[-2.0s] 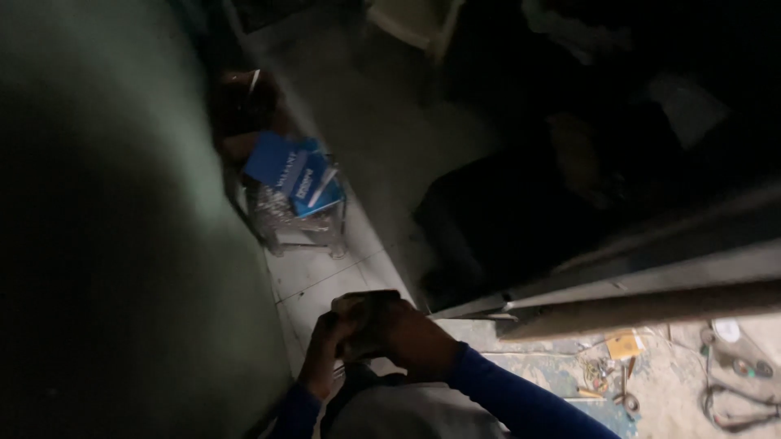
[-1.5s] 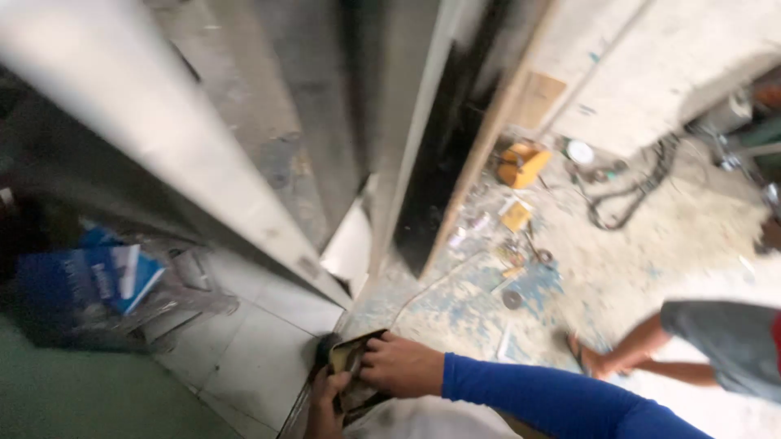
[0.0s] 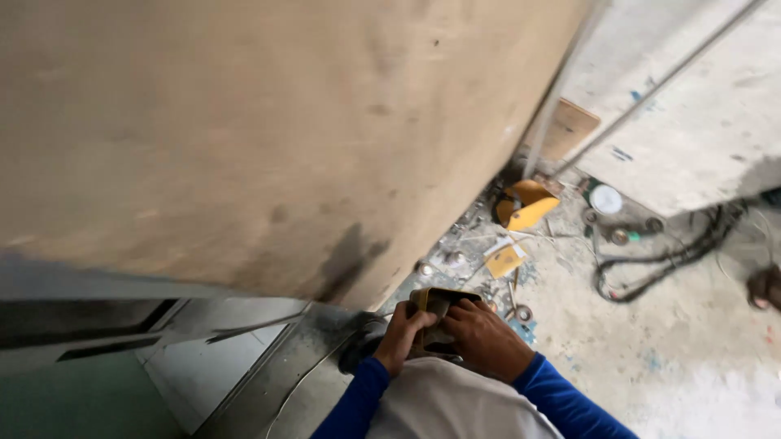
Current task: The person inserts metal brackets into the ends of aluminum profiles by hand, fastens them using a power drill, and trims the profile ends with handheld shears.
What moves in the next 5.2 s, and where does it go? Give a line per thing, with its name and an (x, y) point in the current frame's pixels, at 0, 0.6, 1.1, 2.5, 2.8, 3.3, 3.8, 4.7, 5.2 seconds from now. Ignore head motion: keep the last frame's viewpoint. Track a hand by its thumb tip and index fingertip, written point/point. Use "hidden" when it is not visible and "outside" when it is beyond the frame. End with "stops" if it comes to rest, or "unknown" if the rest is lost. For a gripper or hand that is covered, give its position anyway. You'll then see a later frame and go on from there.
yellow rectangular tin: (442, 320) (562, 331) (740, 436) outside outside outside outside outside outside
clear plastic bag of rivets: hidden (562, 323) (732, 424) outside hidden hidden hidden hidden hidden
left hand: (428, 314)/(423, 308) (535, 315)/(533, 307) (716, 407)/(690, 390) outside outside outside outside outside outside
right hand: (448, 345)/(439, 326) (578, 356)/(585, 345) outside outside outside outside outside outside outside

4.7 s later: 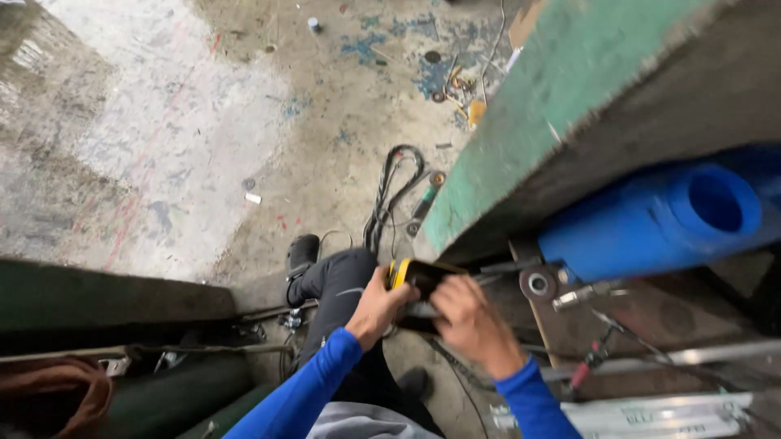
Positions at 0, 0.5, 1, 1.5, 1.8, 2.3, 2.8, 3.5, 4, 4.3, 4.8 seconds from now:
yellow rectangular tin: (425, 294) (521, 358) outside outside outside outside outside outside outside outside outside
left hand: (414, 291)/(402, 272) (518, 345)/(507, 319) outside/(686, 432) outside outside outside outside outside outside outside outside
right hand: (437, 320)/(433, 305) (560, 391)/(564, 382) outside outside outside outside outside outside outside outside outside

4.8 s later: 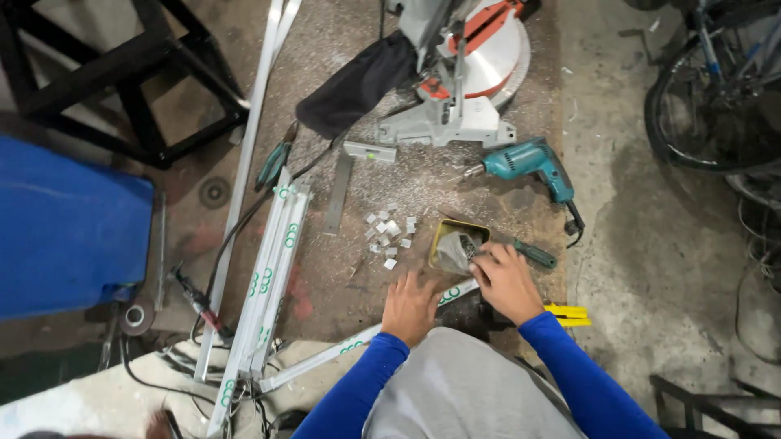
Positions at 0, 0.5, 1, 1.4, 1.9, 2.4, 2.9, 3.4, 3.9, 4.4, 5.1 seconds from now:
yellow rectangular tin: (459, 246) (461, 247) (432, 262) (464, 255) (351, 252) (326, 235) stops
clear plastic bag of rivets: (455, 250) (459, 251) (431, 266) (464, 260) (350, 254) (325, 238) stops
aluminum profile with green logos: (366, 338) (366, 338) (366, 338) (366, 338) (366, 338) (366, 338) (366, 338) (366, 338) (392, 323) stops
small metal corner bracket: (356, 272) (356, 272) (356, 272) (356, 272) (358, 271) (360, 270) (361, 269) (407, 277) (529, 280) (509, 269) (504, 272)
left hand: (438, 298)/(436, 281) (402, 323)/(392, 301) (401, 319)/(389, 302) (398, 306)/(391, 289) (341, 305)/(333, 295) (333, 317)/(329, 309) (348, 298)/(345, 292) (366, 309)/(364, 301) (423, 316)/(419, 302) (430, 313)/(426, 303) (431, 313)/(424, 302)
right hand: (475, 270)/(476, 264) (478, 256)/(474, 240) (451, 277)/(450, 264) (478, 278)/(482, 256) (370, 264)/(369, 243) (346, 257)/(359, 254) (361, 275)/(363, 266) (396, 276)/(399, 277) (519, 278)/(522, 273) (510, 269)/(510, 264) (504, 275)/(505, 268)

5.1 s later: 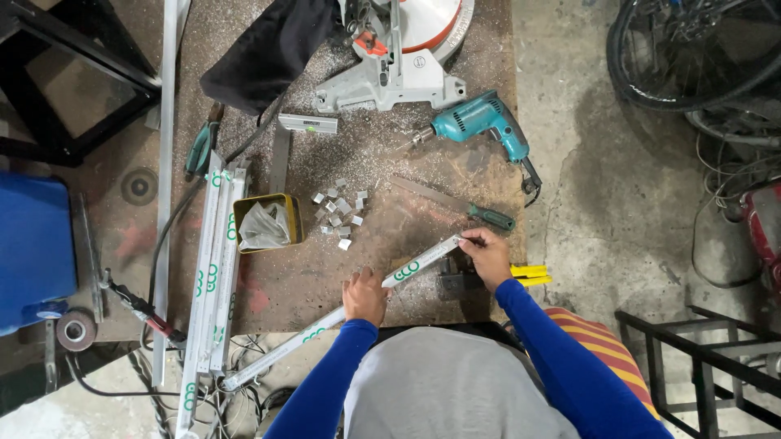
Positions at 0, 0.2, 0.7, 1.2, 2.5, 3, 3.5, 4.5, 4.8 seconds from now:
aluminum profile with green logos: (348, 310) (344, 311) (361, 283) (263, 281) (391, 300) (444, 281) (426, 283) stops
yellow-handled hand riveter: (488, 278) (488, 278) (492, 282) (469, 266) (347, 160) stops
small metal corner bracket: (461, 239) (461, 238) (447, 187) (241, 116) (207, 308) (310, 277) (292, 282) (301, 279) (303, 279)
left hand: (389, 291)/(381, 280) (389, 294)/(382, 277) (384, 273)/(375, 258) (315, 264)/(294, 259) (376, 307)/(364, 287) (401, 292)/(404, 294) (355, 294)/(359, 288) (311, 279)/(308, 273) (311, 278)/(310, 274)
right hand: (460, 242)/(462, 235) (463, 239)/(465, 232) (500, 289)/(504, 264) (479, 280)/(484, 261) (473, 298)/(468, 282) (466, 280)/(455, 265) (351, 300)/(336, 261) (374, 285)/(370, 271) (375, 284)/(371, 271)

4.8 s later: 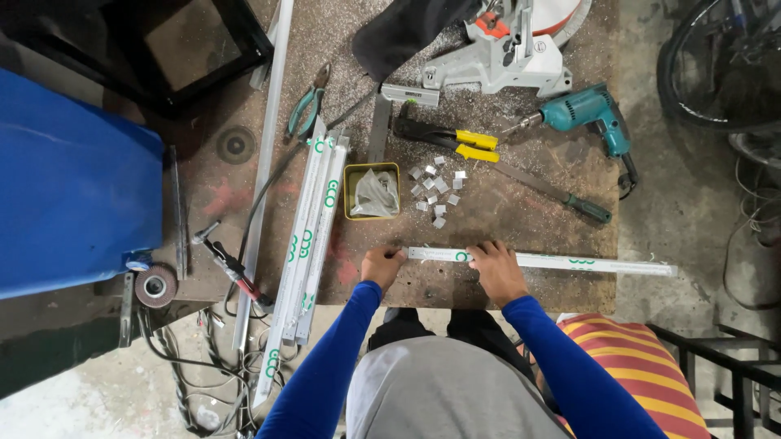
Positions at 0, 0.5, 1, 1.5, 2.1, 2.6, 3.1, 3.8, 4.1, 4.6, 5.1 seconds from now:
aluminum profile with green logos: (539, 261) (540, 262) (535, 259) (540, 260) (540, 261) (538, 261) (533, 260) (538, 262) (535, 264) (529, 267) (522, 271)
teal power drill: (582, 111) (582, 111) (582, 111) (582, 111) (582, 111) (582, 111) (582, 111) (585, 114) (603, 128) (580, 153) (472, 246)
left hand: (403, 254)/(398, 251) (416, 259)/(407, 254) (422, 257)/(407, 254) (424, 254)/(408, 254) (416, 254)/(409, 254) (417, 257)/(406, 254) (428, 252)/(405, 252) stops
right hand: (474, 264)/(470, 251) (476, 263)/(469, 251) (475, 262)/(468, 253) (474, 262)/(470, 251) (475, 263)/(468, 252) (475, 264)/(469, 253) (497, 240)/(494, 228) (601, 131)/(601, 126) (618, 155)/(611, 148) (617, 194)/(608, 182) (510, 260)/(518, 248)

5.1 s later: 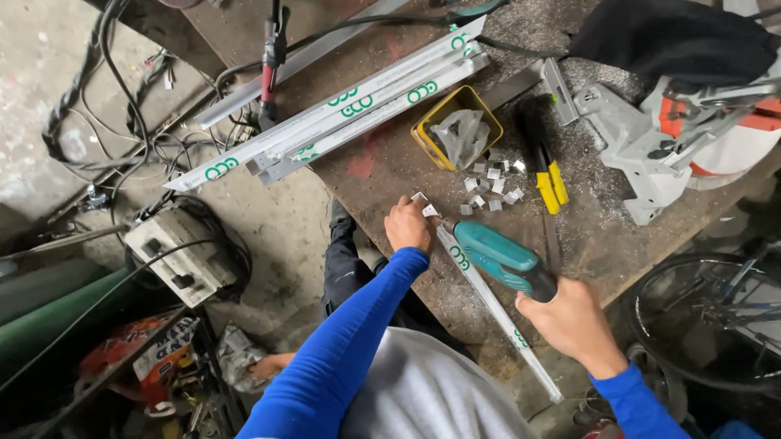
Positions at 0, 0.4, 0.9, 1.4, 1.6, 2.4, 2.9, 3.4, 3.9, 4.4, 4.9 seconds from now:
teal power drill: (503, 256) (497, 249) (490, 246) (486, 245) (486, 244) (478, 246) stops
right hand: (522, 296)/(533, 293) (514, 289)/(521, 281) (506, 285)/(517, 281) (506, 284)/(519, 283) (505, 282)/(517, 283) (505, 283)/(515, 276) stops

